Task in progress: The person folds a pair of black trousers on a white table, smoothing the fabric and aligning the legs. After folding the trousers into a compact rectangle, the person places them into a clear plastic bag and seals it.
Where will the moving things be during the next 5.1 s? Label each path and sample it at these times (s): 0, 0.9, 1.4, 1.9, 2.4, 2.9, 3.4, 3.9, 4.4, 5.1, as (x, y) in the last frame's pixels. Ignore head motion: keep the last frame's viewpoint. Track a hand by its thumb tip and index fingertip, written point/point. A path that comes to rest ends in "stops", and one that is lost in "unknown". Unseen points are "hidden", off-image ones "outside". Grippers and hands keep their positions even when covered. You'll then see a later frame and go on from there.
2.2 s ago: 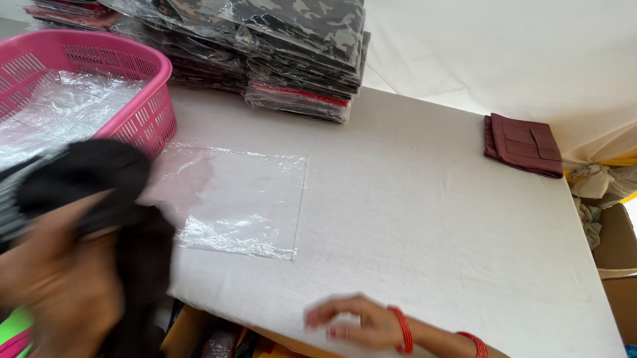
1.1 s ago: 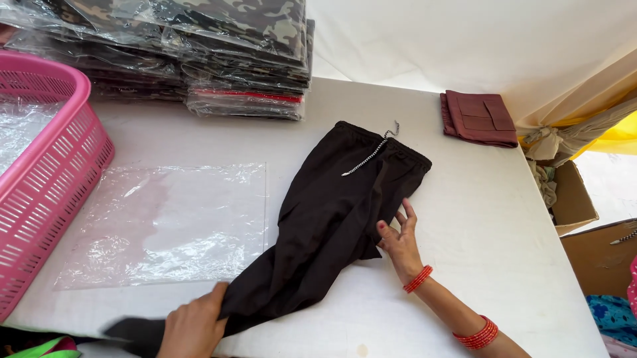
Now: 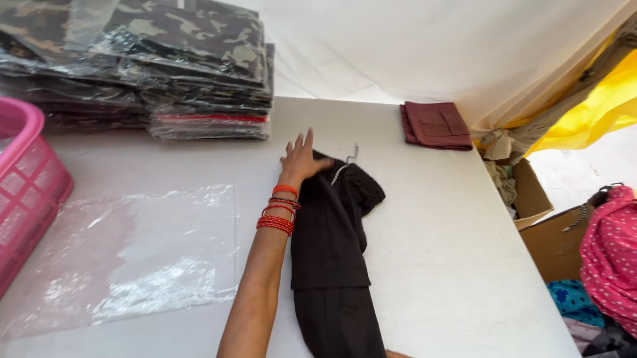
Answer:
black trousers: (331, 264) (288, 188) (292, 190) (302, 189) (285, 157) (301, 233) (300, 248) (311, 246) (312, 239) (305, 241)
left hand: (330, 161)/(311, 129) (165, 212)/(163, 203) (169, 221)/(153, 202) (197, 188)/(176, 193) (139, 114)/(123, 91) (122, 304)/(132, 284) (93, 327)/(117, 308) (263, 267)/(282, 257) (349, 268)/(344, 234) (334, 243)/(316, 219)
right hand: outside/(385, 351) (447, 204)/(437, 203) (462, 193)/(456, 191) (482, 212)/(477, 196) (495, 171)/(485, 160) (513, 256)/(503, 243) (522, 287)/(504, 269) (394, 271)/(386, 238) (488, 217)/(491, 207) (487, 217)/(504, 217)

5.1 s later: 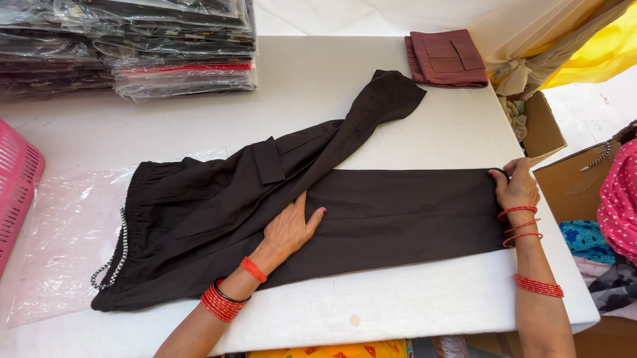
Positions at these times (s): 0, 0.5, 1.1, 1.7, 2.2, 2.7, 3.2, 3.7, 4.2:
black trousers: (294, 209) (295, 212) (299, 216) (296, 218) (292, 224) (276, 225) (289, 222) (290, 228) (301, 227)
left hand: (323, 211)/(302, 185) (284, 308)/(289, 275) (121, 317)/(126, 306) (278, 271)/(282, 255) (301, 264)/(305, 247) (304, 274)/(305, 247) (302, 246)/(301, 244) (239, 164)/(244, 160) (179, 193)/(165, 193)
right hand: (489, 171)/(508, 170) (489, 175)/(500, 165) (506, 260)/(505, 254) (405, 127)/(389, 95) (298, 76)/(281, 58) (45, 355)/(27, 350) outside (361, 131)/(358, 118) (474, 181)/(480, 168)

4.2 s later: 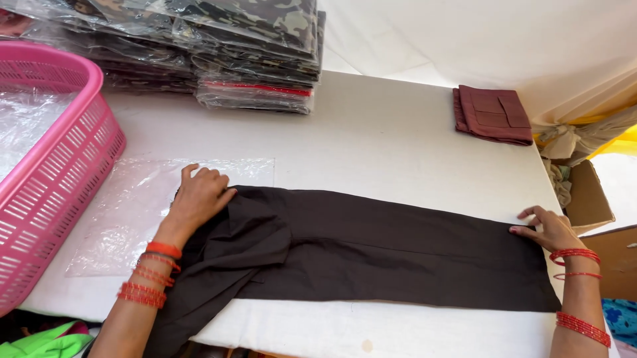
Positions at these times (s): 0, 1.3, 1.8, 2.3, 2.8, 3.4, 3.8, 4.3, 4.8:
black trousers: (333, 244) (328, 236) (334, 226) (333, 223) stops
left hand: (233, 193)/(221, 191) (200, 166)/(202, 164) (219, 154)/(220, 150) (290, 273)/(295, 266) (233, 263)/(244, 241) (142, 280)/(154, 240) (124, 178)/(127, 177) (211, 259)/(214, 242) (172, 267)/(181, 259)
right hand: (511, 229)/(520, 216) (519, 215)/(524, 216) (522, 205)/(529, 206) (493, 231)/(495, 224) (527, 277)/(528, 264) (530, 280)/(532, 268) (529, 277)/(531, 266) (535, 286)/(535, 271) (537, 282)/(535, 276)

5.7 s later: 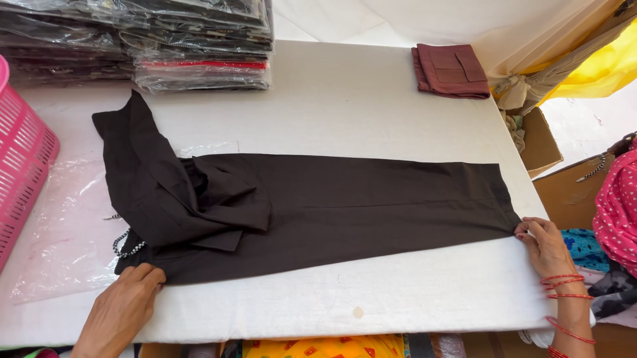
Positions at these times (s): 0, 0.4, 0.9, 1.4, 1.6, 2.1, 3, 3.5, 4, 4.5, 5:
left hand: (154, 290)/(157, 284) (311, 199)/(310, 179) (300, 185)/(290, 158) (311, 190)/(302, 160) (333, 235)/(335, 203) (304, 253)/(306, 216) (263, 153)/(223, 137) (306, 225)/(306, 193) (184, 299)/(165, 260) (206, 264)/(191, 248) (322, 183)/(324, 160)
right hand: (524, 235)/(520, 228) (376, 218)/(377, 180) (451, 166)/(463, 145) (441, 161)/(459, 136) (396, 213)/(397, 183) (494, 185)/(531, 167) (489, 200)/(504, 181) (464, 199)/(481, 171) (462, 208)/(470, 183) (458, 206)/(474, 176) (348, 197)/(345, 171)

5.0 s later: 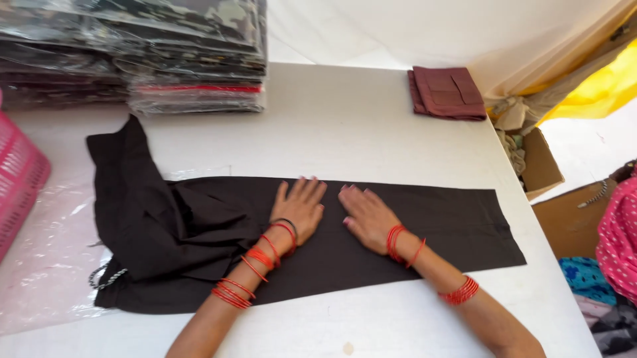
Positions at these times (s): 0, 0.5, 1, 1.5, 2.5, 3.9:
black trousers: (299, 237) (297, 233) (295, 232) (295, 241) (254, 225) (296, 226)
left hand: (319, 208)/(322, 183) (280, 185)/(271, 163) (346, 266)/(355, 236) (272, 298)/(281, 292) (261, 252)/(268, 257) (174, 262)/(175, 250)
right hand: (346, 221)/(343, 195) (469, 187)/(487, 171) (415, 241)/(411, 211) (462, 211)/(473, 183) (126, 111)/(78, 100) (479, 179)/(477, 173)

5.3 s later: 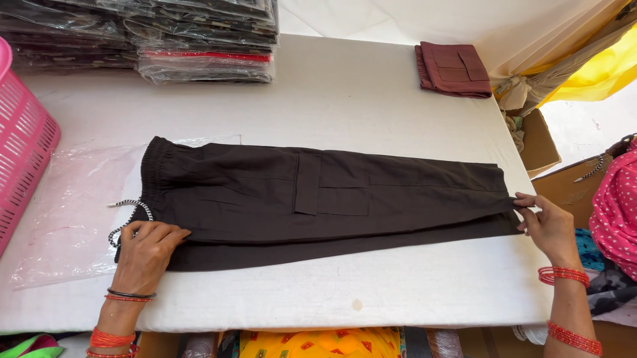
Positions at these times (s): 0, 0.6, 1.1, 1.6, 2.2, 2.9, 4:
left hand: (183, 245)/(186, 230) (170, 257)/(168, 256) (172, 265)/(169, 265) (256, 259)/(255, 243) (249, 266)/(253, 267) (224, 266)/(228, 242) (208, 153)/(202, 147)
right hand: (522, 210)/(519, 200) (536, 204)/(540, 199) (531, 231)/(528, 222) (399, 247)/(399, 231) (379, 254)/(369, 247) (381, 260)/(373, 252) (475, 175)/(476, 167)

